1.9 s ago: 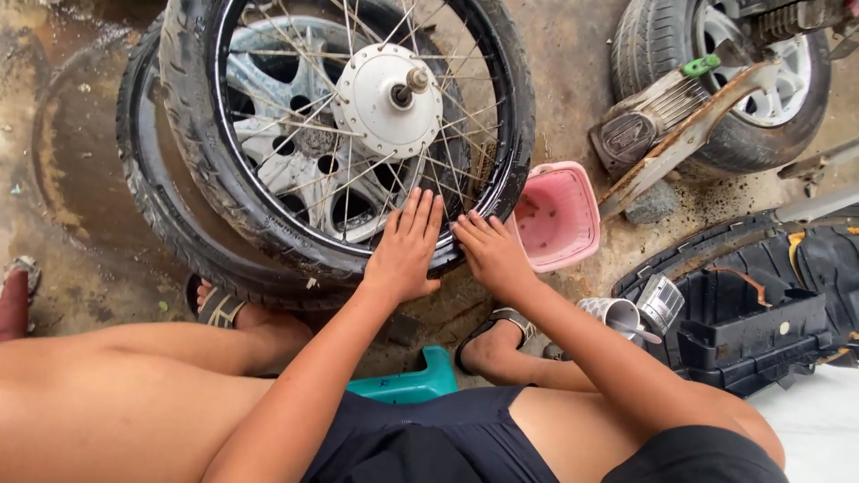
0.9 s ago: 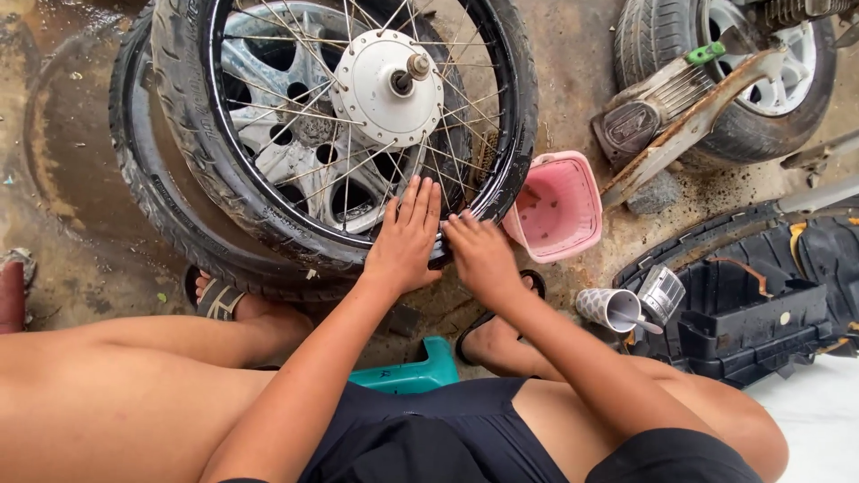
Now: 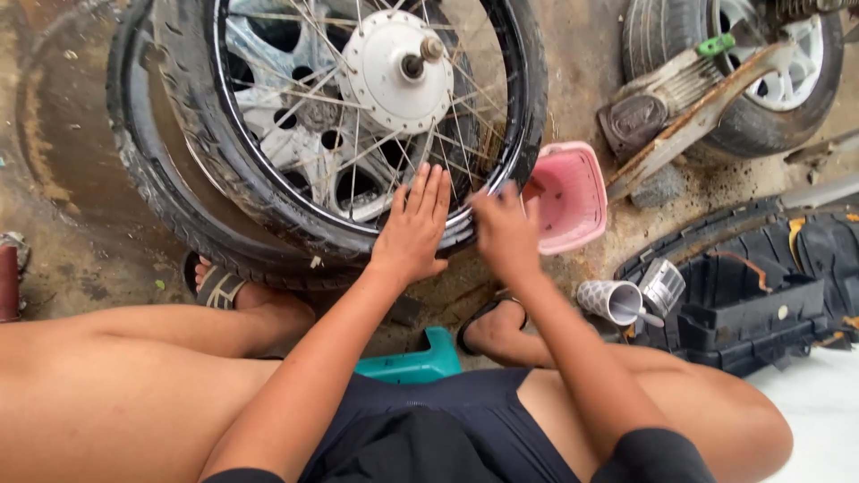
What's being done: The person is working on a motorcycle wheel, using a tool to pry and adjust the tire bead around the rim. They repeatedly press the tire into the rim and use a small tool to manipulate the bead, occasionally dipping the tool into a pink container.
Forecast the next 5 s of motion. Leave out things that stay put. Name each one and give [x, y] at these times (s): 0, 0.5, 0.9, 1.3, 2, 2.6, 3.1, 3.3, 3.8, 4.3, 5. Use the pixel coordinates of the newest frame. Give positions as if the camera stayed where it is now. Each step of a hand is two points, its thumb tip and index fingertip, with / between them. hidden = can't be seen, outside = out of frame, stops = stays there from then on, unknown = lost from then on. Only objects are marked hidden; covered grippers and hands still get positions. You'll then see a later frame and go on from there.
small dark reddish sandpaper piece: [471, 203] [479, 197] [466, 205] [480, 201] [439, 214] [449, 222] [470, 203] [444, 217] [464, 216] stops
left hand: [442, 269]/[448, 179] [446, 269]/[447, 177] [453, 270]/[442, 171] [460, 230]/[454, 178] [440, 216]/[442, 207] [455, 225]/[454, 215] [479, 205]/[473, 200] [452, 225]/[448, 218] [471, 221]/[465, 214] [473, 218]/[463, 211] [473, 210]/[466, 204]
right hand: [479, 214]/[471, 201] [481, 213]/[475, 194] [468, 230]/[460, 211] [481, 218]/[472, 203] [490, 195]/[487, 195] [491, 188]/[493, 193] [501, 169]/[499, 183] [504, 169]/[500, 186] [518, 167]/[508, 185] [546, 160]/[533, 165] [502, 166]/[484, 185]

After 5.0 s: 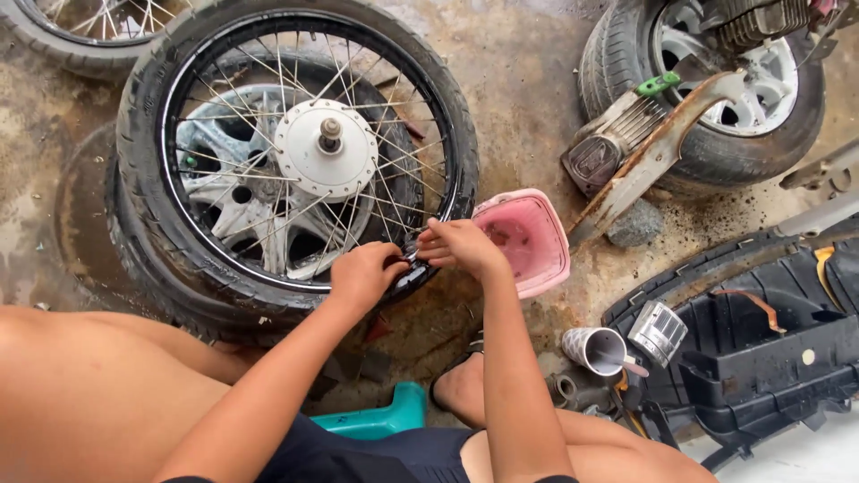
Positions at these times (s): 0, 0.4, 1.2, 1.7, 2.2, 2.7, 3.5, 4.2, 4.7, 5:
small dark reddish sandpaper piece: [399, 262] [404, 247] [420, 246] [434, 231] [405, 259] [434, 231] [421, 251] [437, 230] [441, 226] [419, 256]
left hand: [405, 260]/[401, 255] [410, 245]/[409, 242] [428, 248]/[422, 245] [439, 231]/[431, 233] [412, 259]/[406, 262] [437, 232]/[429, 234] [425, 251]/[418, 248] [442, 231]/[433, 228] [447, 226]/[440, 224] [427, 254]/[422, 250]
right hand: [430, 217]/[422, 235] [453, 202]/[439, 223] [452, 201]/[459, 209] [471, 204]/[467, 223] [471, 203]/[468, 224] [465, 200]/[467, 217] [462, 197]/[475, 208] [484, 199]/[473, 204] stops

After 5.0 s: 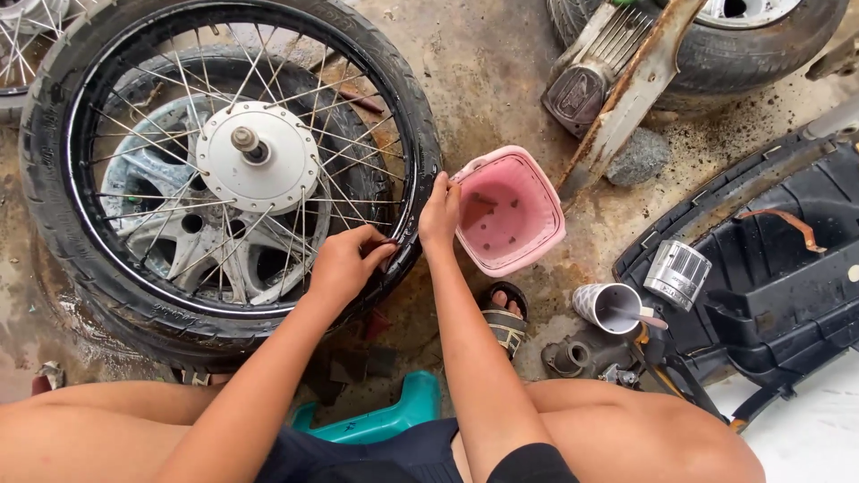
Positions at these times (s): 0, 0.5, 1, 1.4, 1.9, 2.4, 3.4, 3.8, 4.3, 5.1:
small dark reddish sandpaper piece: [384, 254] [387, 253] [399, 234] [376, 263] [387, 247] [396, 236] [381, 270] [381, 271] [384, 269] [404, 239]
left hand: [392, 249]/[387, 246] [396, 248]/[388, 243] [404, 226]/[398, 225] [382, 261]/[375, 258] [391, 247]/[385, 246] [401, 232]/[395, 235] [385, 259]/[377, 258] [383, 262]/[374, 261] [388, 258]/[380, 257] [407, 226]/[399, 229]
right hand: [443, 172]/[435, 183] [449, 176]/[442, 178] [460, 191]/[451, 207] [440, 160]/[410, 192] [460, 166]/[420, 185] stops

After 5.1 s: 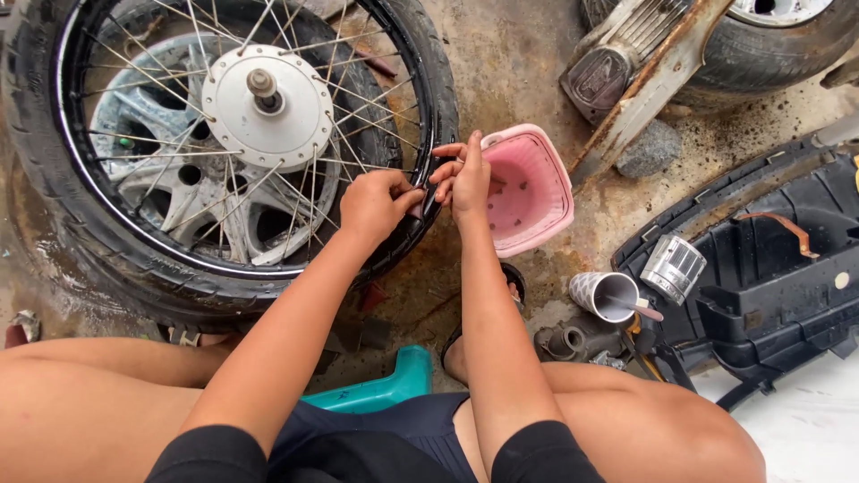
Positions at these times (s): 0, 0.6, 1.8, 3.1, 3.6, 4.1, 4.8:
small dark reddish sandpaper piece: [416, 207] [405, 216] [402, 226] [392, 229] [396, 195] [419, 191] [394, 218]
left hand: [421, 193]/[411, 196] [413, 207]/[404, 206] [405, 214]/[395, 214] [394, 222]/[385, 222] [392, 198]/[395, 193] [395, 268]/[384, 221] [384, 279]/[377, 233]
right hand: [479, 134]/[437, 151] [477, 133]/[435, 151] [453, 119]/[432, 150] [449, 132]/[435, 153] [398, 219]/[398, 178] [415, 201]/[414, 186] [402, 241]/[388, 226]

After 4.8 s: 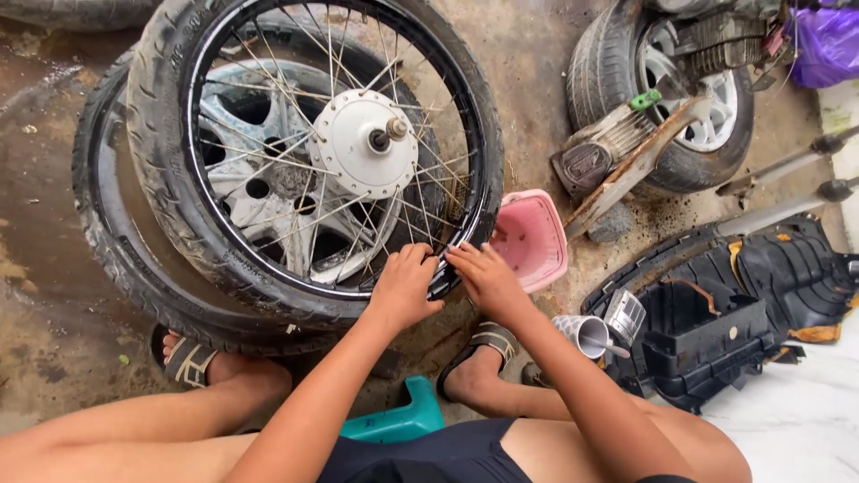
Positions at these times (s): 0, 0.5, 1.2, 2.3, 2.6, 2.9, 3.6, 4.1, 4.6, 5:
small dark reddish sandpaper piece: [451, 251] [452, 255] [453, 261] hidden hidden hidden [463, 247] [473, 242] stops
right hand: [455, 272]/[445, 258] [467, 262]/[461, 252] [448, 276]/[449, 260] [454, 260]/[457, 249] [464, 258]/[463, 242] [474, 249]/[471, 233] [474, 269]/[461, 247] [478, 258]/[469, 241] stops

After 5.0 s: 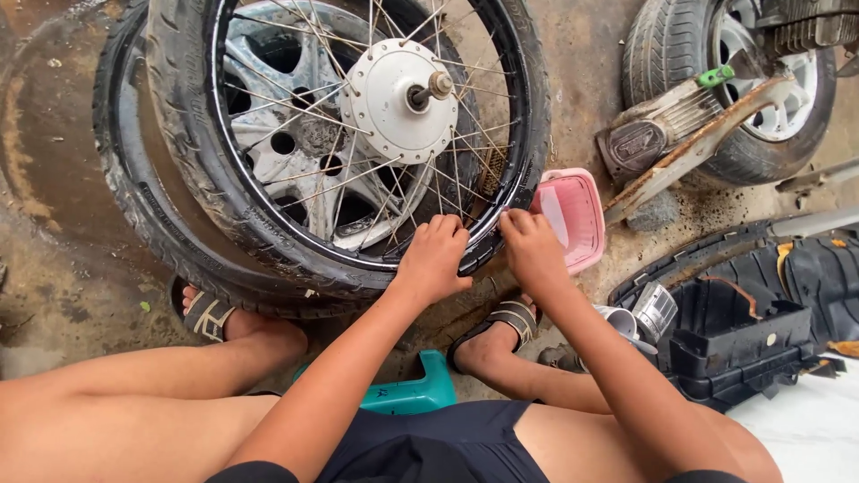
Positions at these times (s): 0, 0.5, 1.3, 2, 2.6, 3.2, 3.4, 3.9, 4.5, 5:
small dark reddish sandpaper piece: [505, 216] [488, 230] [478, 240] [469, 248] [502, 225] [541, 199] [532, 205] [495, 225] [428, 267] [480, 254]
left hand: [464, 281]/[460, 242] [466, 280]/[461, 242] [466, 281]/[462, 238] [468, 278]/[466, 226] [466, 282]/[465, 225] [441, 260]/[449, 235] [460, 251]/[460, 228] [452, 217]/[450, 208] [444, 223]/[443, 211] [442, 248]/[442, 240]
right hand: [507, 234]/[501, 217] [492, 248]/[484, 231] [487, 256]/[477, 240] [479, 268]/[467, 252] [493, 255]/[483, 239] [552, 203]/[543, 193] [535, 219]/[531, 204] [488, 240]/[491, 229] [423, 279]/[425, 269] [478, 254]/[475, 252]

